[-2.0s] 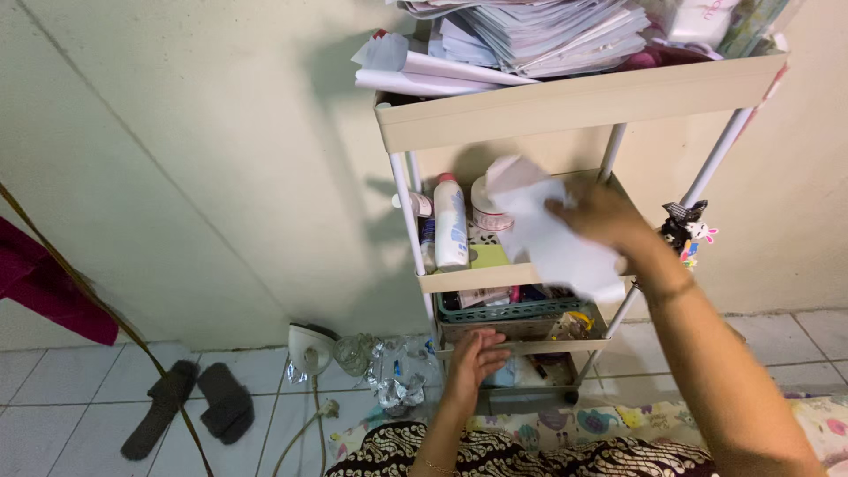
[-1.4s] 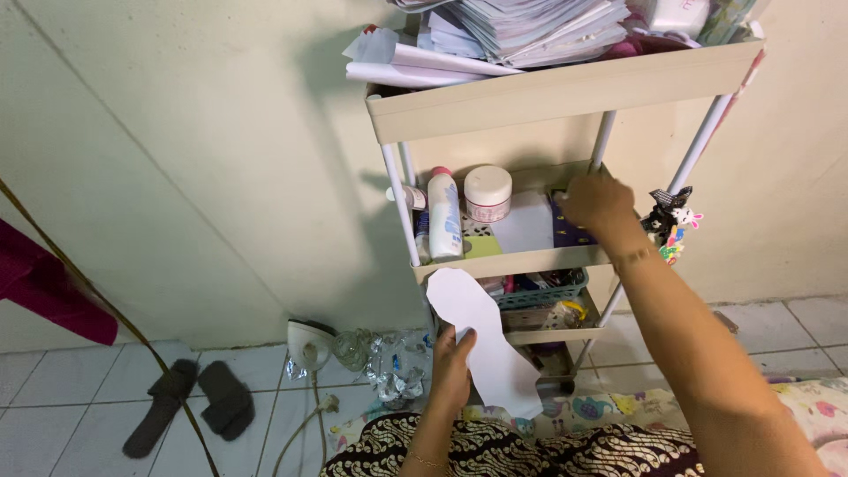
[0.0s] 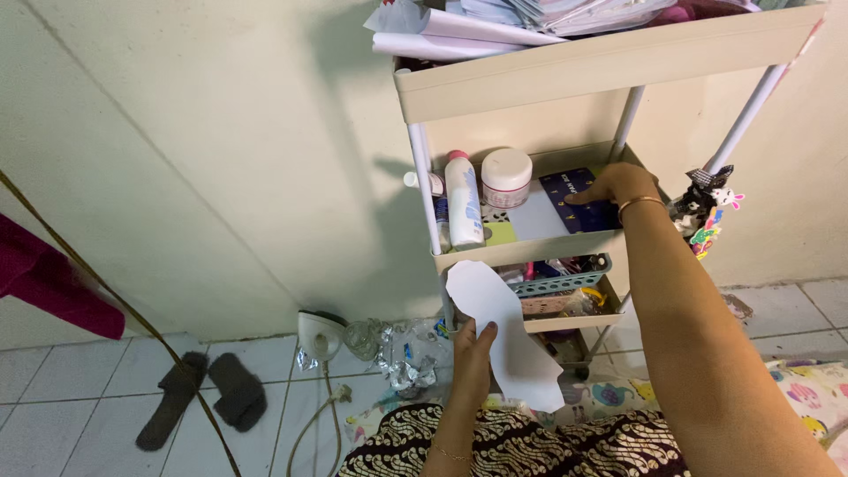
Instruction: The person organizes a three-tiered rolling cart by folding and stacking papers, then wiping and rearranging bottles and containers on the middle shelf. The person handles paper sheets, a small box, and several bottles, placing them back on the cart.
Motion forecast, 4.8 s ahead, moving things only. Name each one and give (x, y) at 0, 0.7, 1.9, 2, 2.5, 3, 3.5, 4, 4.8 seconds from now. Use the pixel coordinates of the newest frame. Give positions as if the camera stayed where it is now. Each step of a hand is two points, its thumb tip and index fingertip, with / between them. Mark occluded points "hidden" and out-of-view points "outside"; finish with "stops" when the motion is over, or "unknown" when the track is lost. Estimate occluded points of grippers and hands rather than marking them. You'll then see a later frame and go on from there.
dark blue and green booklets: (580, 201) (588, 198) (599, 157) (589, 178) (601, 173) (589, 199) (585, 205) stops
folded white paper: (537, 215) (537, 215) (537, 215) (537, 215) (537, 215) (537, 215) (528, 212) (532, 202) (592, 128)
right hand: (567, 209)/(601, 189) (575, 202)/(602, 170) (601, 171)/(606, 153) (595, 185)/(585, 152) (607, 181)/(617, 172) (592, 178)/(601, 163) (539, 213)/(556, 191) (540, 179)/(555, 174) (611, 80)/(625, 77)

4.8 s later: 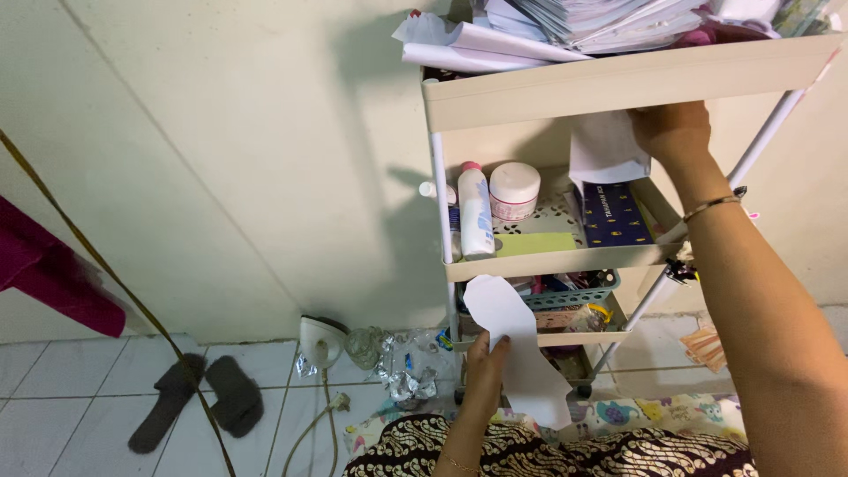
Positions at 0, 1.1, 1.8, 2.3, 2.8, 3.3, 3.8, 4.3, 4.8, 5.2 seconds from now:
white curved paper cutout: (518, 348) (522, 353) (520, 359) (521, 357) (522, 359) (525, 357) (521, 356) (516, 355) (524, 299) (559, 375)
dark blue and green booklets: (612, 215) (603, 191) (613, 178) (581, 138) (585, 155) (590, 174) (595, 194) (569, 205) (555, 309) (589, 301)
folded white paper: (607, 148) (592, 220) (596, 166) (584, 183) (585, 216) (586, 216) (589, 196) (612, 246) (560, 366) (583, 359)
left hand: (506, 339)/(513, 331) (508, 341)/(515, 332) (508, 346)/(511, 335) (508, 344)/(515, 337) (510, 347)/(515, 338) (513, 345)/(517, 337) (510, 344)/(516, 334) (504, 343)/(496, 334) (541, 348)/(531, 333) (570, 373)/(553, 341)
right hand: (626, 102)/(640, 100) (584, 222)/(619, 199) (601, 159)/(633, 125) (588, 188)/(606, 185) (593, 224)/(616, 215) (591, 218)/(606, 205) (593, 195)/(593, 169) (608, 265)/(610, 243) (560, 365)/(551, 349) (583, 359)/(569, 347)

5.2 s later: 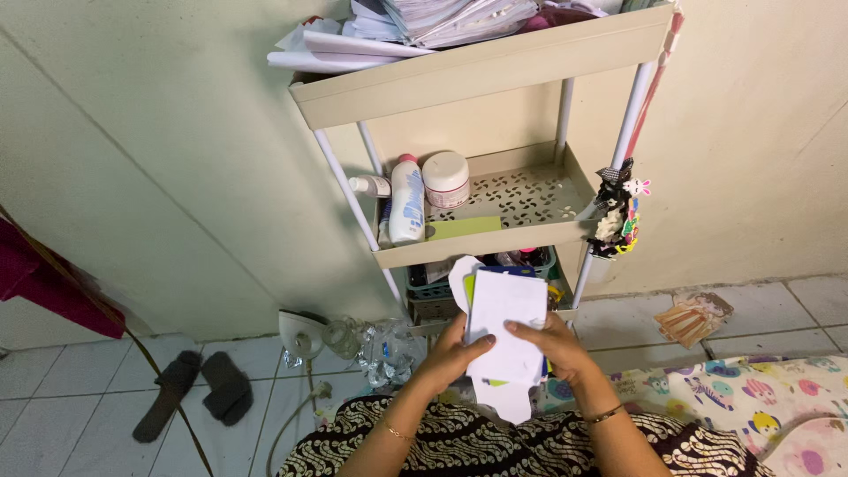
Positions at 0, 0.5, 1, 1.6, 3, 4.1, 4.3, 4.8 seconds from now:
white curved paper cutout: (488, 344) (485, 350) (528, 356) (574, 361) hidden hidden hidden hidden
dark blue and green booklets: (506, 272) (498, 287) (582, 322) (564, 302) hidden hidden hidden hidden
folded white paper: (507, 327) (492, 337) (583, 326) (562, 305) (540, 298) (530, 298) stops
left hand: (492, 340)/(485, 313) (484, 334)/(483, 322) (512, 348)/(512, 341) (549, 318)/(558, 319) (530, 307)/(546, 323) (516, 320)/(525, 322) (518, 321)/(527, 323) (517, 315)/(527, 316)
right hand: (509, 328)/(503, 319) (495, 341)/(491, 328) (583, 326)/(597, 314) (563, 314)/(577, 306) (539, 302)/(554, 266) (537, 305)/(544, 286) (537, 300)/(545, 279) (538, 297)/(557, 272)

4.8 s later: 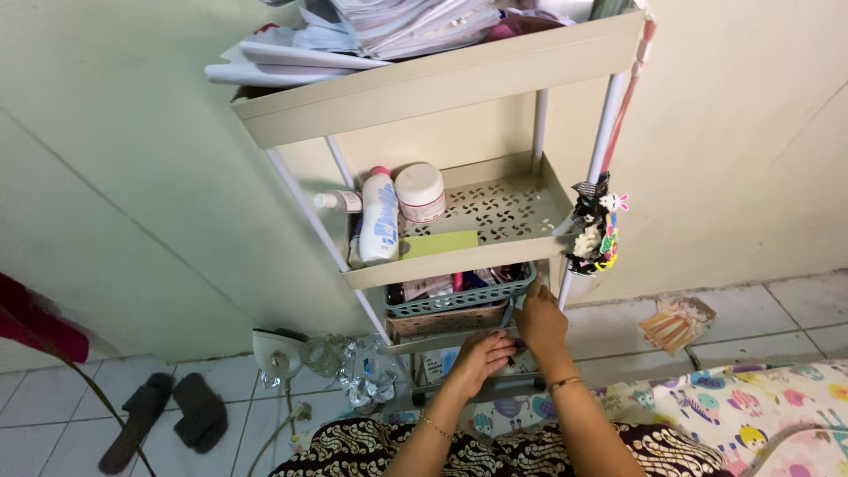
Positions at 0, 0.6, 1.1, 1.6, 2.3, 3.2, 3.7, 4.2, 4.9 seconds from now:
crumpled white tissue: hidden (507, 274) (512, 154) (481, 180) (436, 219) hidden hidden (401, 246) hidden
left hand: (494, 333)/(504, 332) (395, 337)/(416, 332) (368, 339)/(372, 326) (371, 323)/(357, 299) (387, 305)/(386, 279) (453, 259)/(434, 257) (357, 242)/(365, 223) (342, 286)/(350, 275) (359, 293)/(362, 277)
right hand: (515, 313)/(533, 287) (479, 278)/(493, 275) (519, 166)/(516, 157) (495, 187)/(489, 180) (444, 222)/(439, 224) (524, 197)/(527, 195) (478, 206)/(473, 214) (397, 258)/(397, 242) (409, 230)/(413, 230)

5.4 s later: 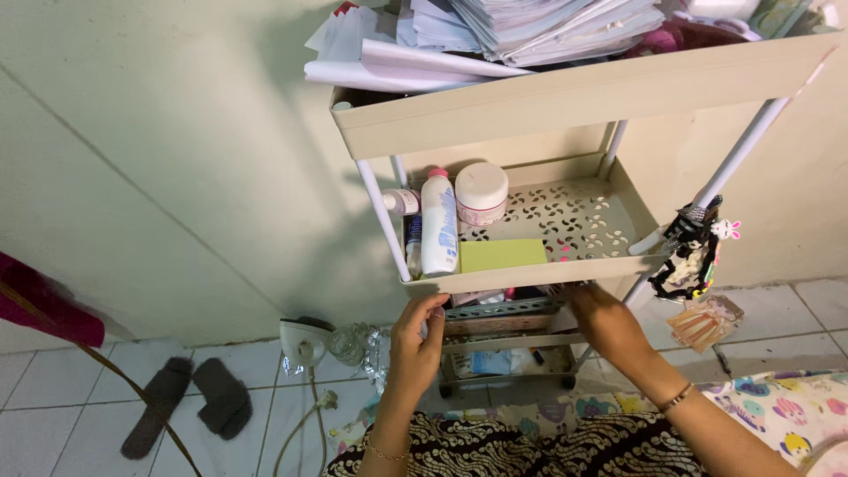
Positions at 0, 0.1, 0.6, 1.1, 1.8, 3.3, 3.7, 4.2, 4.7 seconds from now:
yellow-green paper strip: (502, 254) (502, 254) (502, 254) (502, 254) (511, 254) (577, 283) (616, 348) (572, 318) (575, 326)
white lotion bottle with pink cap: (439, 223) (439, 223) (439, 223) (444, 213) (438, 211) (459, 218) stops
crumpled white tissue: hidden hidden hidden hidden hidden (653, 316) (654, 348) (579, 305) (592, 325)
left hand: (443, 310)/(445, 297) (446, 311)/(449, 297) (471, 286)/(475, 268) (471, 247)/(449, 217) (481, 249)/(472, 220) (486, 272)/(492, 261) (502, 344)/(510, 338) (450, 367)/(456, 356) (442, 363)/(445, 350)
right hand: (573, 307)/(565, 295) (580, 295)/(577, 281) (575, 197)/(575, 197) (540, 207)/(536, 202) (551, 234)/(542, 234) (624, 320)/(637, 304) (637, 361)/(654, 337) (565, 309)/(585, 288) (570, 326)/(585, 309)

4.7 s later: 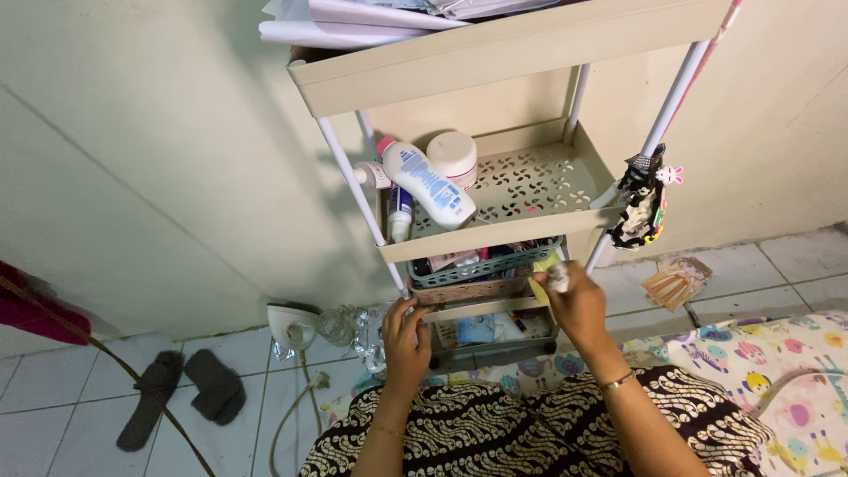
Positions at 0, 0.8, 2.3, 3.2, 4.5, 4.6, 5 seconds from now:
crumpled white tissue: (559, 278) (420, 241) (466, 293) (481, 308) hidden hidden hidden
translucent spray bottle: (606, 197) (606, 197) (606, 197) hidden (588, 293) (587, 297) (602, 299)
left hand: (421, 323)/(423, 310) (399, 246)/(399, 238) (456, 273)/(467, 262) (460, 271)/(485, 295) (603, 359)/(588, 324) (593, 360)/(586, 328) (599, 361)/(597, 323)
right hand: (539, 280)/(553, 264) (428, 257)/(427, 245) (608, 279)/(590, 271) (630, 223)/(651, 165) (568, 298)/(582, 252) (569, 283)/(585, 241) (591, 248)/(598, 246)

